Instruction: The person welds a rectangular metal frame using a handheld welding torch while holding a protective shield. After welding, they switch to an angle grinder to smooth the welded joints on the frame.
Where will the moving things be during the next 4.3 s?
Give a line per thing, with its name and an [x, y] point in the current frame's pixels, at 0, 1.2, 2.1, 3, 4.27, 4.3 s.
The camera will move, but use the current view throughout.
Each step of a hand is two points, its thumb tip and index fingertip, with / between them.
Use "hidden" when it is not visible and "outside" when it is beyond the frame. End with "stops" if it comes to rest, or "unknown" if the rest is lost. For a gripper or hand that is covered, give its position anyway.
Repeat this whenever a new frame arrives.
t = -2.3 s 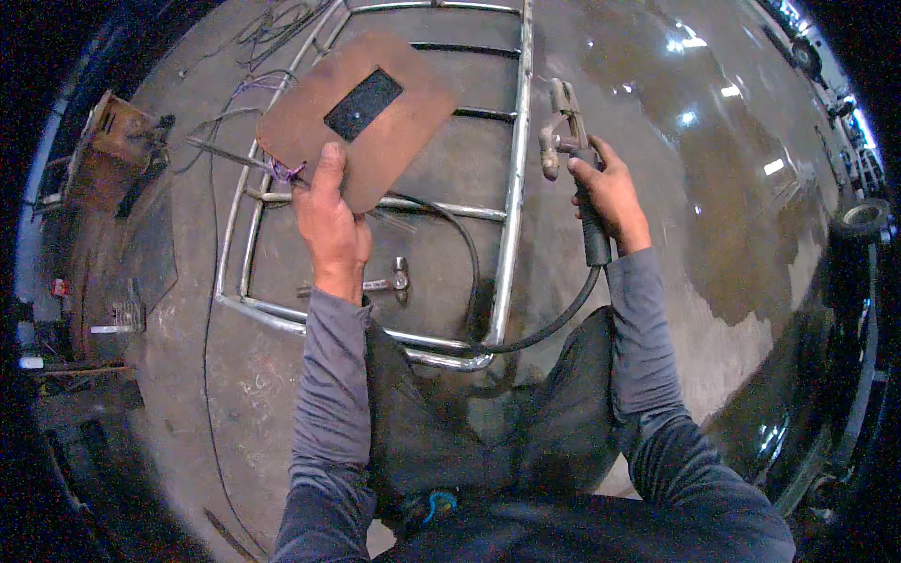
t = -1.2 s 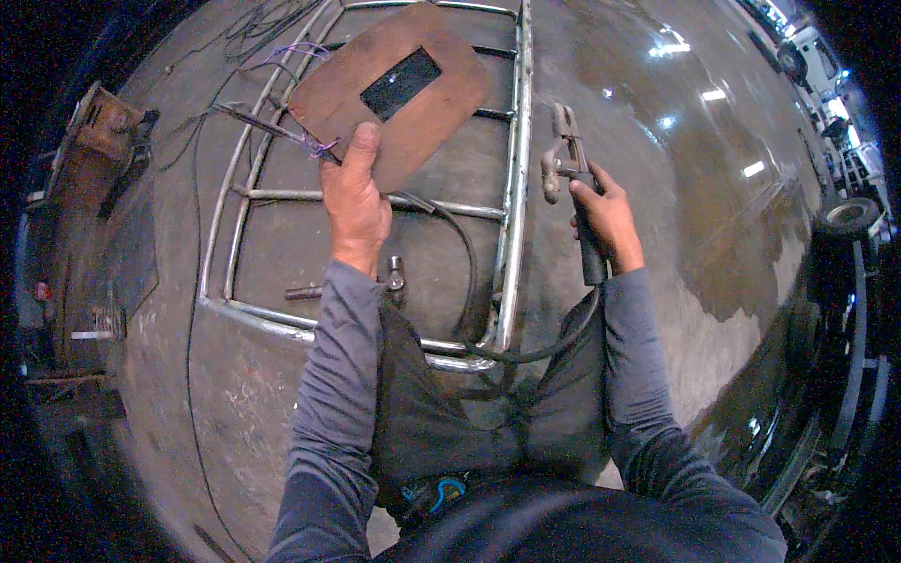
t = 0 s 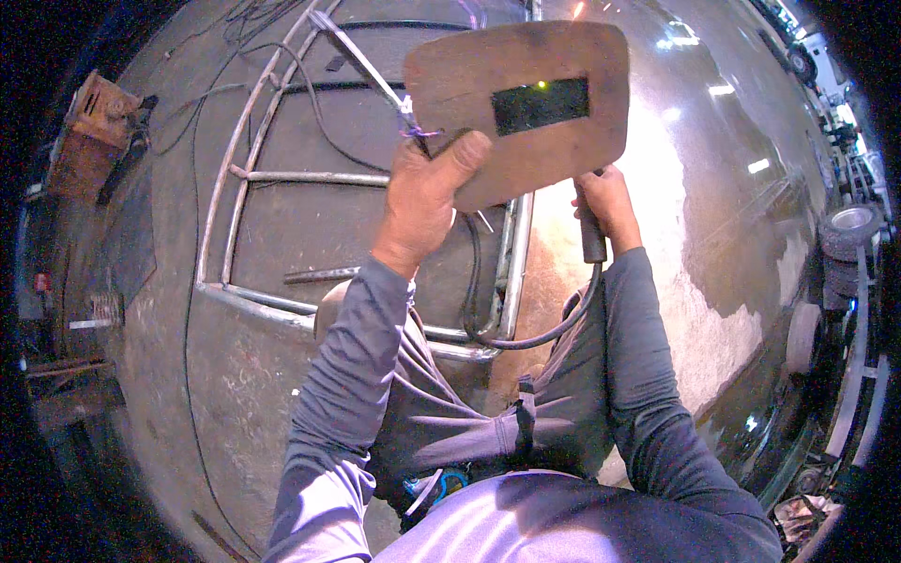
brown handheld welding shield: [521, 110] [500, 101] [458, 86] [530, 132] [417, 87] [418, 87]
welding electrode holder with cable: [588, 204] [585, 192] [580, 183] [587, 218] [588, 203] [588, 202]
left hand: [481, 142]/[479, 114] [470, 133]/[462, 112] [411, 117]/[413, 95] [497, 162]/[502, 136] [377, 114]/[375, 91] [378, 113]/[375, 90]
right hand: [575, 168]/[581, 167] [579, 163]/[582, 149] [573, 164]/[585, 148] [579, 166]/[577, 170] [584, 201]/[595, 181] [583, 202]/[595, 181]

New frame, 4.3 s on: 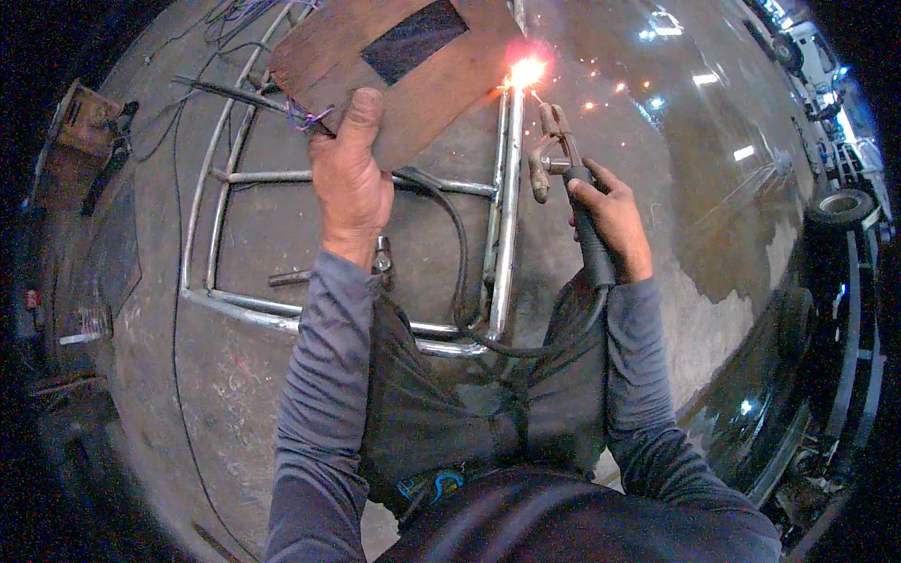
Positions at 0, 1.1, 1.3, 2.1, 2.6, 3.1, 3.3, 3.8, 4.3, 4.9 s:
brown handheld welding shield: [400, 68] [524, 111] [505, 98] [431, 64] [527, 119] [525, 115] [524, 113] [524, 117] [415, 69] [412, 70]
welding electrode holder with cable: [577, 186] [565, 200] [583, 194] [572, 186] [582, 218] [579, 216] [578, 216] [578, 215] [580, 246] [575, 242]
left hand: [359, 95]/[355, 73] [483, 137]/[477, 108] [461, 122]/[448, 86] [386, 89]/[385, 68] [479, 138]/[481, 111] [473, 134]/[483, 108] [476, 139]/[481, 106] [478, 138]/[486, 113] [356, 89]/[378, 74] [352, 88]/[367, 69]
right hand: [573, 185]/[584, 164] [558, 196]/[570, 176] [585, 167]/[573, 160] [567, 185]/[579, 161] [572, 188]/[571, 187] [566, 186]/[570, 190] [567, 184]/[571, 187] [569, 185]/[571, 187] [581, 250]/[588, 218] [574, 253]/[583, 218]

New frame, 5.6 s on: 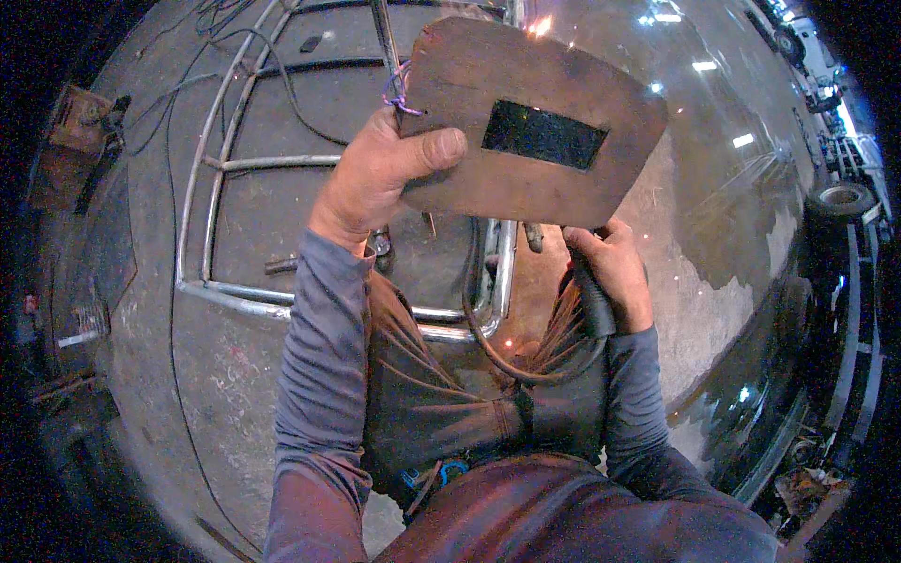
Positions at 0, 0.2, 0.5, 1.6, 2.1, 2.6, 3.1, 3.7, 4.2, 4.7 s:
brown handheld welding shield: [532, 129] [530, 134] [529, 130] [438, 62] [536, 137] [535, 136] [534, 135] [526, 124] [441, 68] [541, 144]
welding electrode holder with cable: [579, 256] [580, 261] [578, 257] [575, 214] [585, 265] [584, 261] [582, 260] [581, 248] [570, 217] [581, 266]
left hand: [459, 139]/[475, 101] [467, 142]/[478, 106] [466, 138]/[474, 103] [353, 76]/[378, 58] [458, 148]/[474, 106] [463, 146]/[470, 106] [466, 145]/[474, 106] [452, 131]/[451, 100] [361, 77]/[382, 55] [483, 147]/[487, 105]
right hand: [569, 235]/[571, 223] [567, 230]/[566, 221] [566, 228]/[565, 213] [577, 222]/[580, 194] [577, 232]/[574, 235] [573, 221]/[572, 221] [571, 223]/[571, 229] [574, 222]/[571, 211] [569, 223]/[578, 194] [573, 230]/[568, 225]

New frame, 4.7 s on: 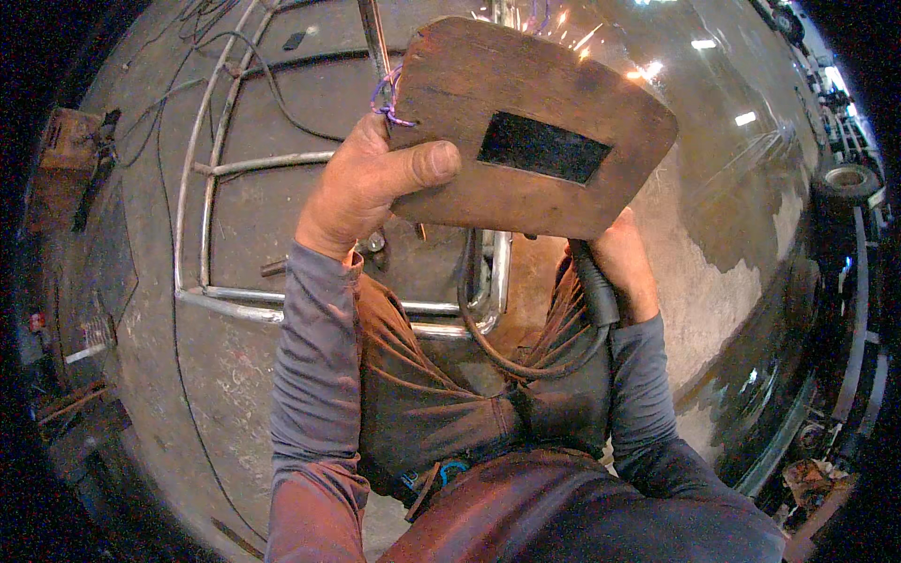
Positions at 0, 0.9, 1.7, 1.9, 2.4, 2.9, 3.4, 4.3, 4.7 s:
brown handheld welding shield: [531, 138] [448, 81] [430, 92] [406, 88] [433, 99] [529, 174] [529, 168] [416, 86] [443, 101]
welding electrode holder with cable: [583, 259] [584, 262] [578, 276] [577, 272] [573, 260] [585, 309] [585, 305] [572, 259] [569, 259]
left hand: [462, 148]/[470, 96] [377, 100]/[393, 77] [350, 106]/[365, 80] [337, 102]/[356, 82] [356, 113]/[370, 86] [453, 192]/[469, 138] [449, 191]/[466, 134] [327, 106]/[352, 82] [383, 136]/[373, 93]
right hand: [574, 221]/[569, 216] [586, 283]/[594, 242] [582, 295]/[591, 249] [583, 294]/[591, 249] [573, 280]/[583, 236] [572, 280]/[572, 268] [575, 274]/[574, 257] [572, 274]/[584, 232] [569, 278]/[577, 237]

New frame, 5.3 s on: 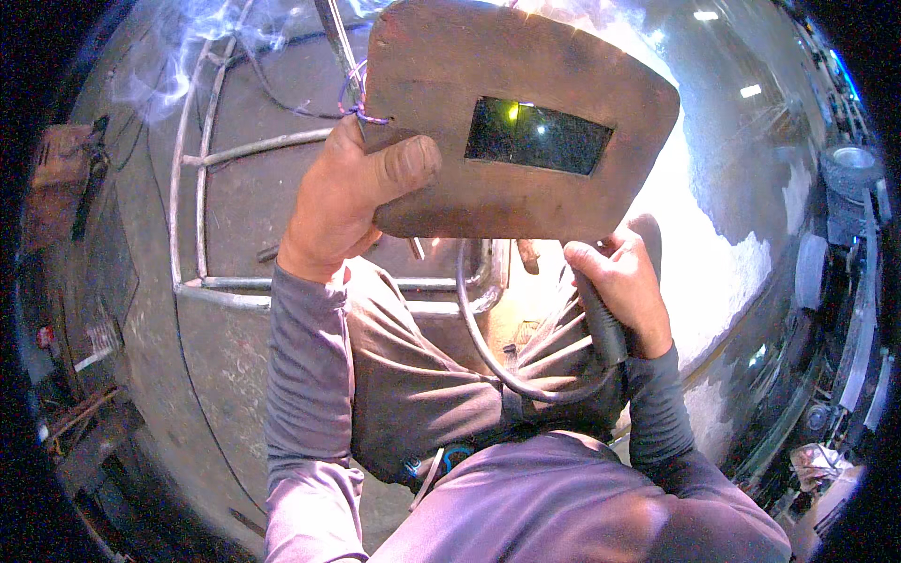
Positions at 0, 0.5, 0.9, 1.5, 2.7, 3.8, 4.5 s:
brown handheld welding shield: [521, 127] [468, 90] [392, 61] [502, 156] [518, 163] [541, 195] [527, 180]
welding electrode holder with cable: [588, 286] [586, 252] [595, 286] [592, 300] [598, 303] [606, 362] [599, 342]
left hand: [429, 148]/[451, 103] [383, 107]/[395, 80] [298, 80]/[328, 60] [393, 176]/[418, 117] [390, 166]/[407, 124] [424, 207]/[446, 135] [398, 181]/[424, 131]
right hand: [574, 251]/[572, 239] [583, 259]/[589, 215] [597, 314]/[603, 258] [591, 318]/[593, 273] [596, 318]/[603, 267] [586, 320]/[591, 304] [583, 315]/[582, 280]

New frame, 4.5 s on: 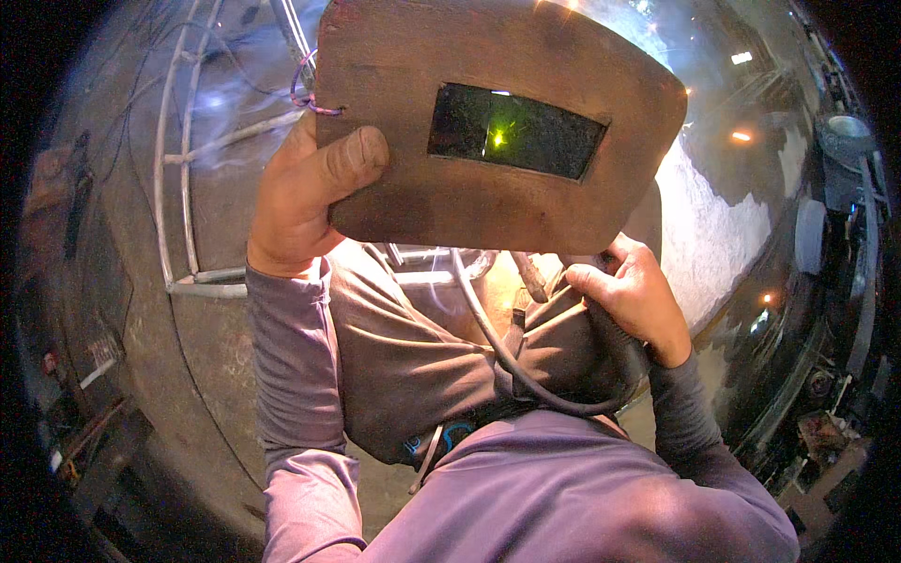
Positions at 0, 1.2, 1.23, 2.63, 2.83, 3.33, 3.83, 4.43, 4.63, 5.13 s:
brown handheld welding shield: [500, 127] [517, 152] [516, 155] [334, 157] [381, 223] outside hidden hidden hidden hidden
welding electrode holder with cable: [597, 303] [601, 323] [603, 322] [574, 223] [555, 298] hidden hidden hidden hidden hidden
left hand: [357, 139]/[388, 89] [416, 178]/[438, 136] [413, 174]/[437, 127] [318, 194]/[308, 188] [385, 269]/[357, 251] outside/[405, 562] unknown
right hand: [578, 274]/[575, 238] [584, 287]/[585, 251] [584, 288]/[584, 250] [607, 248]/[573, 208] [598, 348]/[577, 275] unknown

